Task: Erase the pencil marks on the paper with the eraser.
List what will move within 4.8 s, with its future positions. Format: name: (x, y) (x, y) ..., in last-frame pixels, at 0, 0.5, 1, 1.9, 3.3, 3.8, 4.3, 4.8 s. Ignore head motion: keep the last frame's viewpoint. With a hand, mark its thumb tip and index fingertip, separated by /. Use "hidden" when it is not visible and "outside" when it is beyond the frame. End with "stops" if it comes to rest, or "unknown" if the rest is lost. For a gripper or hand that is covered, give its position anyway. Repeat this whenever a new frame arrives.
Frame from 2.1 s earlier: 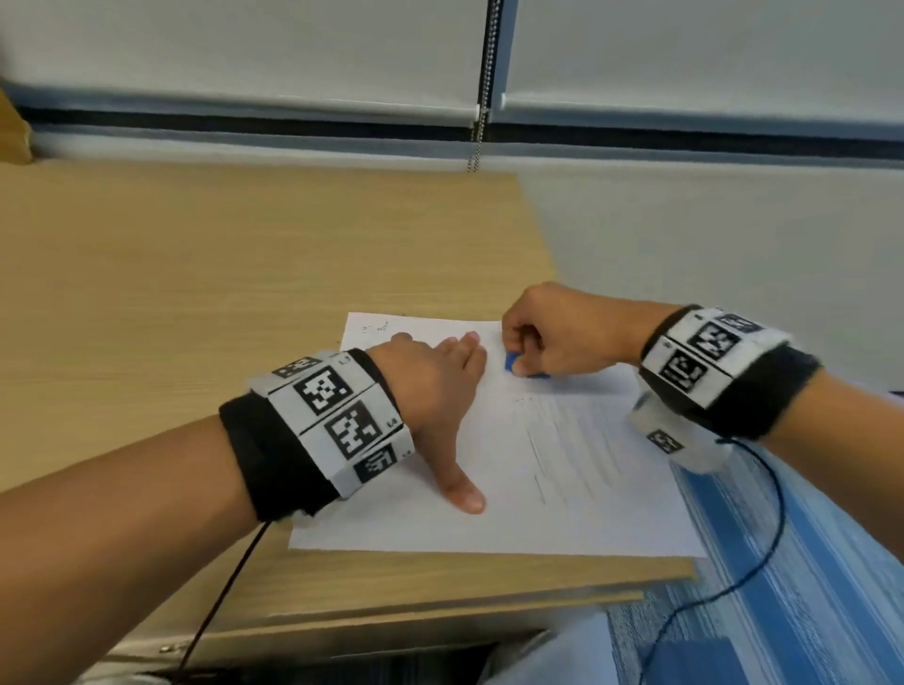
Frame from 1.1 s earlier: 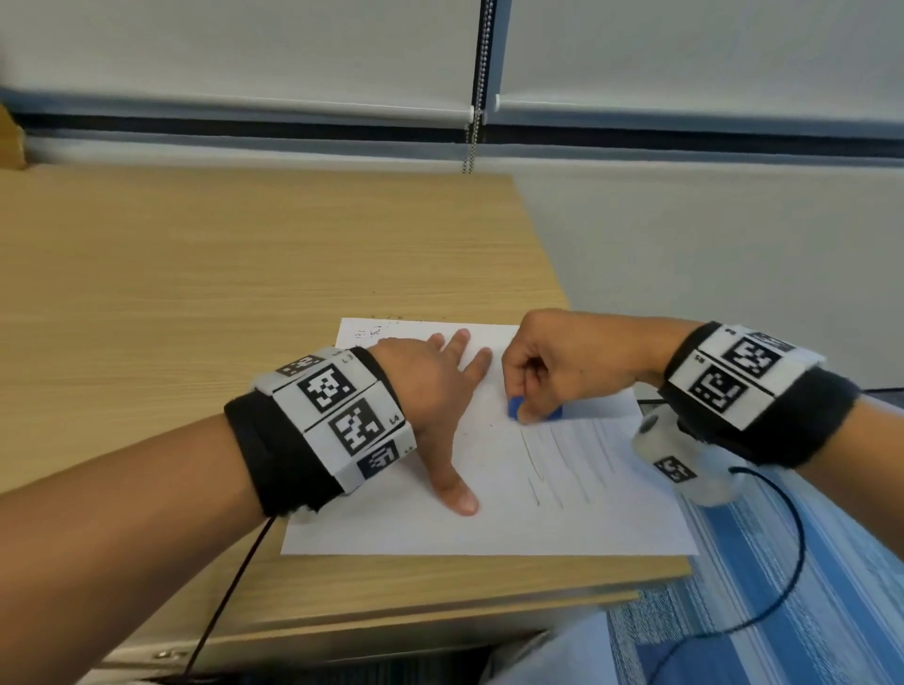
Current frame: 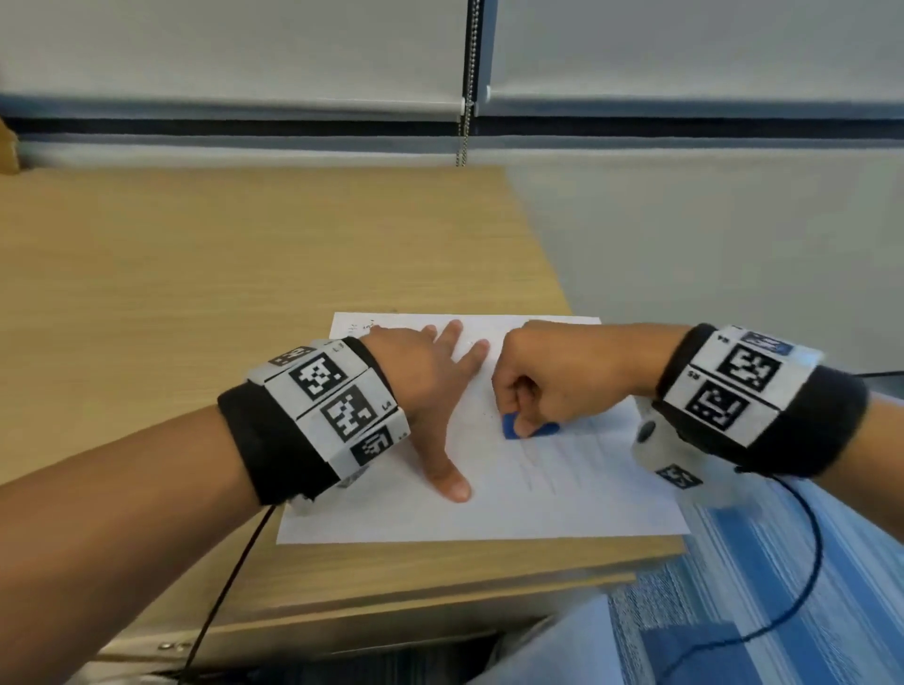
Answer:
blue eraser: (528, 427) (517, 441) (523, 436) (527, 458) (599, 520) (600, 520) (598, 518) (542, 348)
left hand: (453, 501)/(484, 337) (455, 499)/(478, 333) (454, 499)/(480, 332) (454, 499)/(480, 334) (523, 540)/(549, 430) (495, 531)/(526, 430) (491, 405)/(480, 335) (484, 410)/(489, 327)
right hand: (512, 425)/(521, 423) (511, 438)/(516, 431) (513, 440)/(518, 434) (541, 457)/(543, 458) (566, 539)/(575, 514) (565, 536)/(577, 500) (576, 536)/(559, 504) (543, 336)/(541, 334)

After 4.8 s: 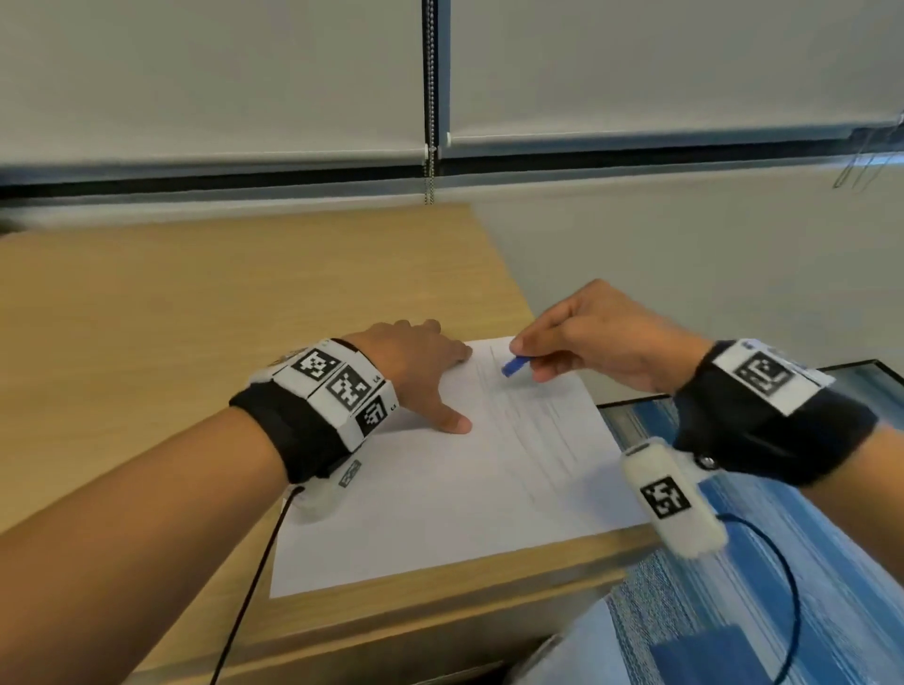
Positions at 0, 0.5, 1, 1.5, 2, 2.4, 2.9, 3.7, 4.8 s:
blue eraser: (517, 364) (490, 353) (493, 346) (492, 371) (490, 348) (497, 370) (498, 357) (493, 380) (513, 403)
right hand: (516, 354)/(515, 353) (493, 360)/(480, 348) (479, 348)/(484, 340) (476, 369)/(479, 363) (474, 349)/(481, 342) (482, 371)/(488, 365) (483, 358)/(487, 354) (481, 377)/(487, 375) (499, 400)/(499, 397)

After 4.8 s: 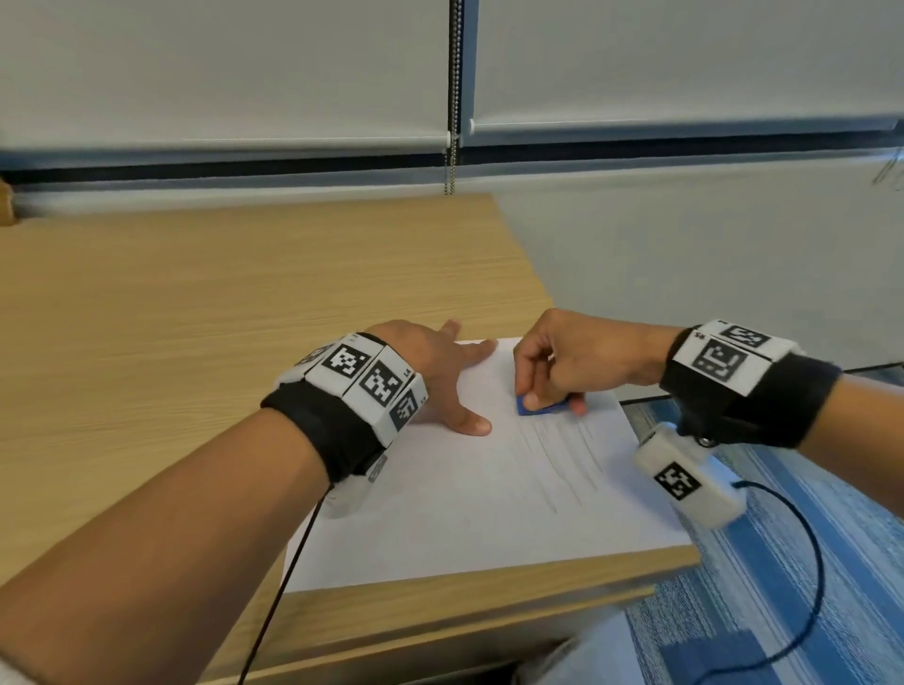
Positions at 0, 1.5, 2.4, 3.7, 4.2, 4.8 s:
blue eraser: (540, 405) (518, 386) (511, 409) (546, 492) (541, 459) (639, 553)
left hand: (488, 431)/(491, 338) (488, 431)/(492, 337) (499, 459)/(498, 343) (491, 458)/(492, 339) stops
right hand: (524, 402)/(524, 399) (506, 383)/(510, 379) (494, 409)/(502, 404) (537, 494)/(537, 488) (532, 461)/(530, 464) (620, 581)/(614, 563)

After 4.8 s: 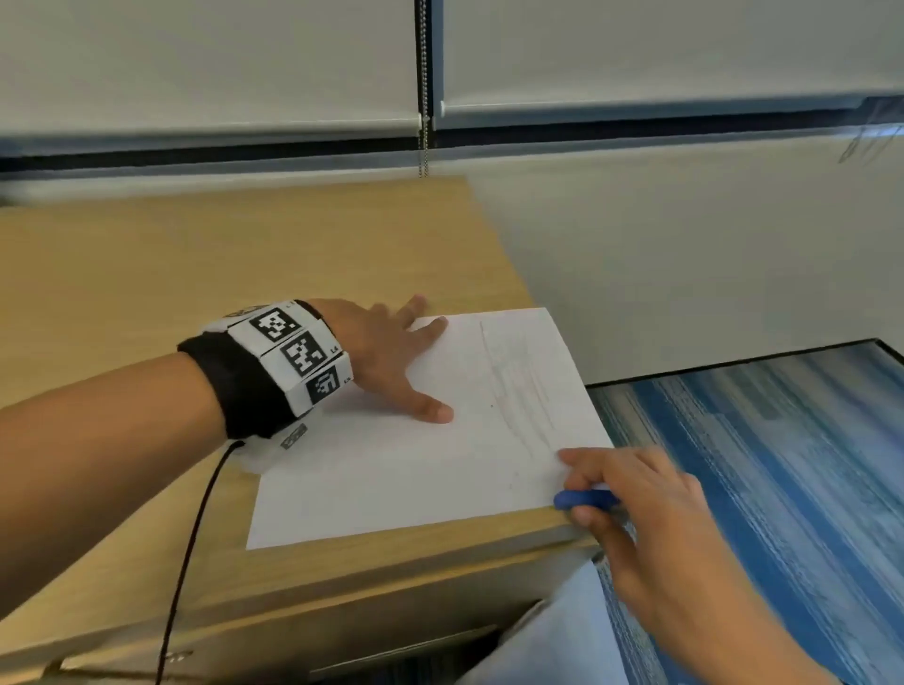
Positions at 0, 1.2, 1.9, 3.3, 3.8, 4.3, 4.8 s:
blue eraser: (585, 499) (585, 507) (596, 403) (478, 332) (486, 372) (481, 368) (491, 366)
left hand: (450, 418)/(443, 318) (472, 423)/(456, 346) (447, 400)/(447, 318) (451, 406)/(467, 304) (450, 407)/(464, 306) (451, 404)/(460, 305) (476, 447)/(479, 334)
right hand: (571, 527)/(559, 505) (582, 521)/(547, 498) (562, 417)/(560, 413) (477, 332)/(477, 328) (487, 373)/(480, 368) (480, 374)/(475, 368) (481, 365)/(484, 363)

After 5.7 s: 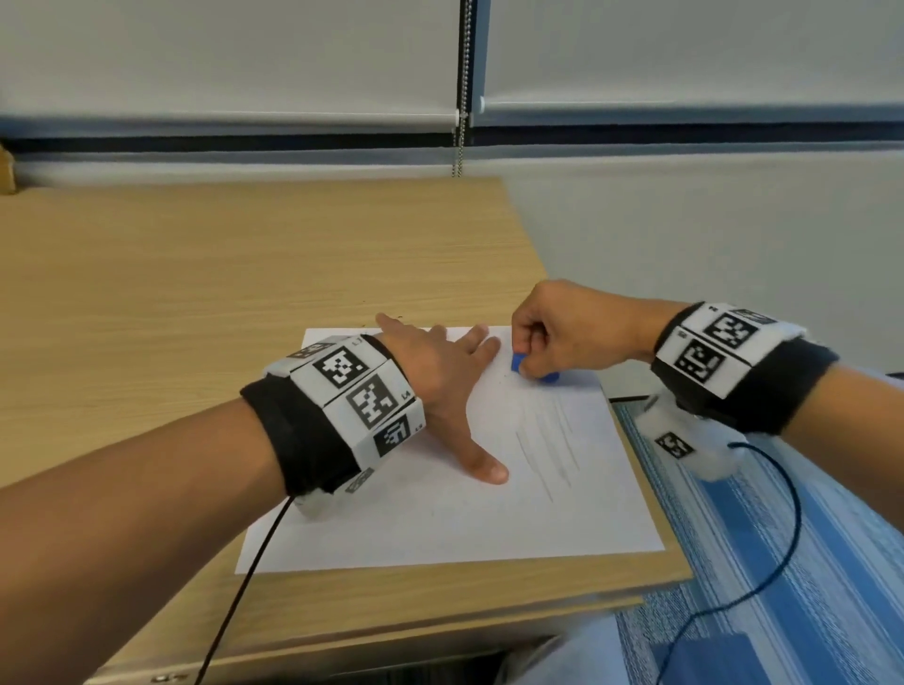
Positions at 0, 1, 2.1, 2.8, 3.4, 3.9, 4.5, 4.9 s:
blue eraser: (533, 367) (552, 463) (569, 473) (545, 344) (538, 418) (543, 356) (537, 401) (525, 364)
white paper sheet with pencil marks: (444, 435) (444, 435) (444, 435) (444, 435) (419, 457) stops
left hand: (501, 478)/(496, 336) (502, 483)/(508, 343) (501, 482)/(512, 343) (502, 483)/(505, 341) (478, 507)/(494, 356) (520, 464)/(514, 346) (527, 471)/(528, 343) (525, 469)/(519, 348)
right hand: (519, 369)/(524, 363) (533, 470)/(530, 459) (544, 481)/(547, 476) (530, 344)/(535, 342) (522, 413)/(524, 409) (534, 357)/(544, 358) (523, 401)/(527, 397) (514, 371)/(518, 367)

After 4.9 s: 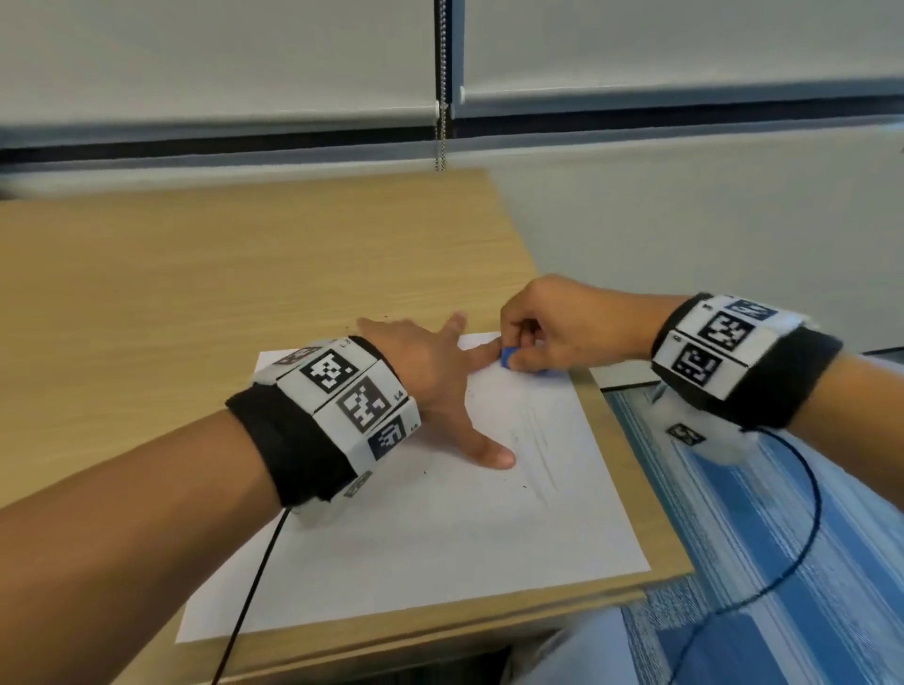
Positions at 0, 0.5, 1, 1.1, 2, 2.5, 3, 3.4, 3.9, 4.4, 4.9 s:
blue eraser: (514, 359) (537, 410) (544, 404) (550, 422) (524, 434) (533, 410) (537, 439) (553, 439) (560, 441) (558, 449) (528, 468)
left hand: (517, 468)/(508, 342) (516, 474)/(516, 341) (524, 465)/(514, 333) (523, 464)/(513, 332) (522, 466)/(515, 335) (523, 471)/(516, 335) (517, 480)/(527, 366) (522, 508)/(544, 375) (521, 509)/(539, 360) (516, 514)/(535, 361) (515, 515)/(519, 353)
right hand: (502, 366)/(507, 362) (513, 411)/(517, 405) (524, 405)/(532, 397) (524, 420)/(537, 416) (507, 425)/(516, 425) (519, 407)/(522, 406) (519, 435)/(521, 434) (530, 429)/(535, 430) (546, 437)/(560, 440) (550, 441)/(560, 447) (524, 464)/(526, 466)

